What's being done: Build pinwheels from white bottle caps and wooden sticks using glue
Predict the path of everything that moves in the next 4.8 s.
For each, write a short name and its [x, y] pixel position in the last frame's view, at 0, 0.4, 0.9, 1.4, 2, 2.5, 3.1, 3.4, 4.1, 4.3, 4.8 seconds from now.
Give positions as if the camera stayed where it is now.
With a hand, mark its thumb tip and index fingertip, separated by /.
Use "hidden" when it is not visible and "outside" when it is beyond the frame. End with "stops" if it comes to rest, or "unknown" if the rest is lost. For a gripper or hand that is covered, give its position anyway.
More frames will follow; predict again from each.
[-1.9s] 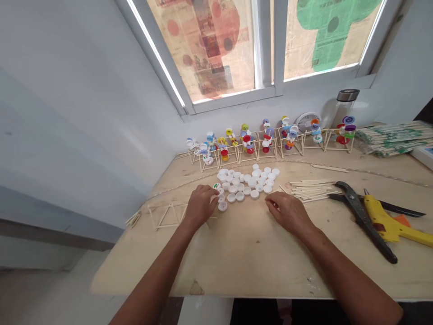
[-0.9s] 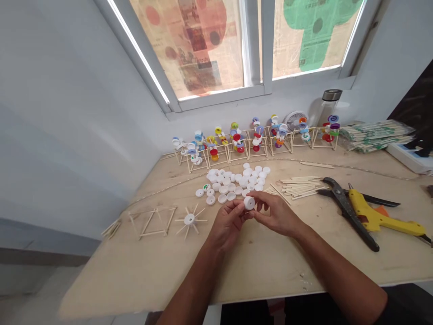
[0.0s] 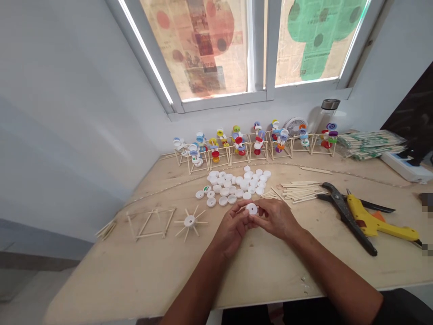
white bottle cap: [252, 209] [250, 208] [253, 209] [236, 207] hidden hidden hidden hidden [189, 222] [200, 220] [256, 223]
white bottle cap: [200, 194] [200, 194] [200, 194] [200, 194] [200, 194] [200, 195] [205, 201] stops
wheel of wooden stick spokes: [190, 221] [190, 221] [190, 221] [190, 221] [190, 221] [190, 221] [190, 221] [190, 221] [186, 227] [198, 226] [263, 224]
left hand: [250, 211]/[252, 202] [248, 210]/[250, 201] [249, 210]/[252, 204] [235, 205]/[235, 199] [200, 198]/[205, 196] [193, 200]/[197, 195] [200, 201]/[206, 199] [197, 202]/[203, 197] [192, 224]/[192, 218] [202, 226]/[205, 212] [257, 230]/[261, 221]
right hand: [252, 215]/[254, 213] [253, 208]/[248, 210] [257, 205]/[255, 212] [258, 206]/[258, 213] [257, 207]/[256, 214] [256, 208]/[255, 214] [256, 208]/[255, 215] [256, 208]/[255, 214] [256, 209]/[256, 215] [256, 208]/[255, 214] [282, 183]/[278, 186]

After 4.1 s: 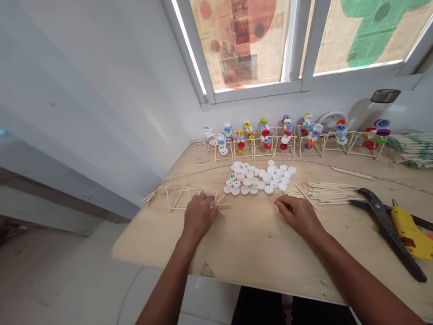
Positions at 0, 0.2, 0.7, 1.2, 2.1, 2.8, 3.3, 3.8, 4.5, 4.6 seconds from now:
white bottle cap: [213, 204] [223, 204] [276, 217] [277, 215] [278, 195] [276, 197] [278, 198] [279, 197] [266, 189] [264, 189]
wheel of wooden stick spokes: [216, 205] [228, 205] [285, 218] [284, 214] [274, 189] [276, 189] [278, 191] [280, 188] [269, 180] [268, 181]
left hand: [215, 206]/[216, 201] [225, 209]/[228, 197] [277, 223]/[281, 216] [278, 221]/[281, 215] [273, 200]/[271, 191] [272, 201]/[271, 192] [272, 202]/[272, 193] [270, 199]/[270, 190] [259, 192]/[259, 184] [258, 191]/[258, 183]
right hand: [278, 203]/[277, 209] [278, 203]/[276, 208] [309, 182]/[304, 185] [312, 184]/[307, 186] [284, 198]/[281, 190] [284, 198]/[279, 195] [284, 197]/[280, 201] [285, 205]/[286, 207] [287, 249]/[279, 245] [283, 242]/[281, 241]

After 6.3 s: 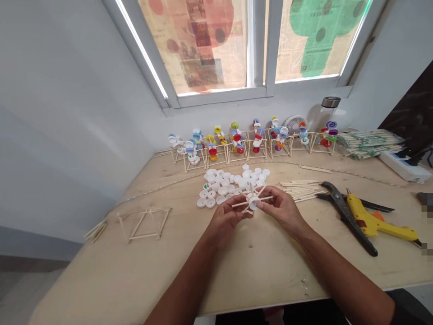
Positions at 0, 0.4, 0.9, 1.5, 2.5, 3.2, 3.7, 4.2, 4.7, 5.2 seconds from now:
white bottle cap: [254, 203] [252, 205] [250, 205] [248, 207] [226, 194] [224, 194] [220, 192] [233, 182] [230, 187] [226, 185]
wheel of wooden stick spokes: [252, 200] [250, 201] [249, 201] [248, 202] [225, 189] [223, 190] [219, 188] [232, 180] [228, 183] [224, 182]
left hand: [246, 215]/[247, 200] [253, 212]/[251, 205] [247, 208]/[248, 200] [249, 210]/[247, 202] [226, 195]/[224, 193] [226, 196]/[223, 192] [222, 195]/[220, 191] [235, 184]/[230, 184] [231, 188]/[227, 187] [227, 186]/[224, 185]
right hand: [257, 204]/[256, 196] [255, 206]/[255, 198] [253, 210]/[253, 201] [251, 212]/[253, 200] [266, 191]/[263, 194] [256, 207]/[257, 212] [252, 238]/[256, 242] [280, 189]/[278, 190] [280, 194]/[279, 196] [280, 192]/[280, 195]

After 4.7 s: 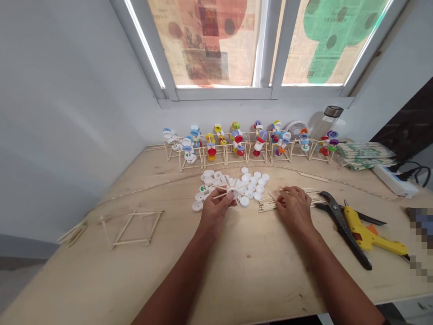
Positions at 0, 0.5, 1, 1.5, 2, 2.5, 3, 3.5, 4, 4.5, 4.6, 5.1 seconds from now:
white bottle cap: [232, 194] [228, 192] [218, 188] [217, 188] [214, 186] [212, 185] [213, 186] [209, 185] [199, 182] [216, 187] stops
wheel of wooden stick spokes: [231, 190] [227, 189] [218, 185] [216, 185] [214, 183] [213, 182] [214, 183] [211, 181] [199, 178] [215, 184] stops
left hand: [234, 196]/[229, 194] [230, 194]/[226, 192] [221, 190]/[217, 189] [218, 189]/[215, 188] [215, 188]/[214, 186] [215, 187]/[212, 186] [215, 188]/[213, 186] [210, 186]/[208, 185] [200, 184]/[197, 182] [216, 190]/[214, 187] stops
right hand: [280, 201]/[279, 203] [280, 199]/[279, 203] [281, 200]/[280, 203] [281, 199]/[279, 201] [278, 200]/[276, 202] [280, 199]/[278, 203] [280, 198]/[280, 202] [275, 197]/[273, 186] [273, 198]/[273, 200] [271, 201]/[268, 194] [271, 200]/[268, 196] [270, 200]/[270, 206]

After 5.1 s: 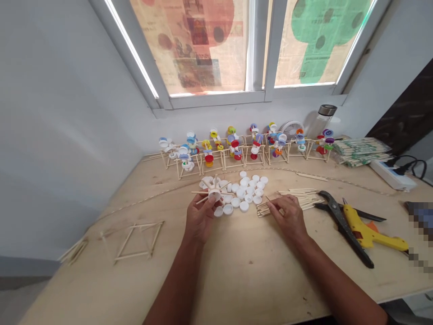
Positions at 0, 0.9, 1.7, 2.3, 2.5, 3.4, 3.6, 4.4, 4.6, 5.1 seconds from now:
yellow hot glue gun: [358, 227] [358, 227] [358, 227] [356, 227] [359, 227] [315, 181] [288, 180] [265, 199] [263, 200] [261, 203]
left hand: [216, 199]/[212, 194] [209, 197]/[204, 195] [212, 198]/[207, 195] [215, 199]/[211, 197] [216, 200]/[213, 197] [223, 202]/[215, 193] [223, 202]/[214, 193] [216, 196]/[213, 190] [214, 195]/[210, 190] [226, 201]/[216, 194]
right hand: [269, 203]/[270, 210] [271, 205]/[267, 205] [306, 202]/[300, 197] [377, 243]/[364, 224] [376, 239]/[361, 222] [306, 191]/[304, 186] [277, 190]/[278, 186] [255, 208]/[252, 207] [253, 209]/[251, 208] [252, 209]/[253, 211]

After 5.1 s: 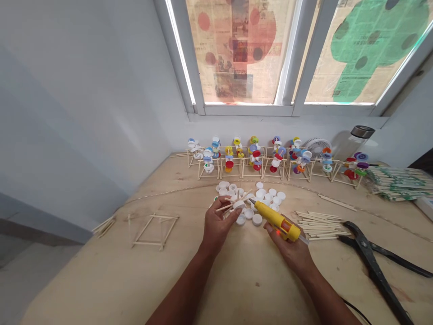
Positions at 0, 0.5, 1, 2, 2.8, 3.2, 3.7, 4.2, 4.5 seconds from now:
yellow hot glue gun: [277, 221] [279, 220] [278, 220] [278, 220] [281, 219] [285, 219] [281, 223] [296, 214] [369, 236]
right hand: [267, 226]/[268, 227] [268, 225]/[271, 229] [267, 226]/[271, 230] [268, 224]/[271, 228] [271, 222]/[276, 229] [273, 222]/[277, 228] [271, 225]/[280, 236] [285, 218]/[286, 220] [350, 237]/[351, 235]

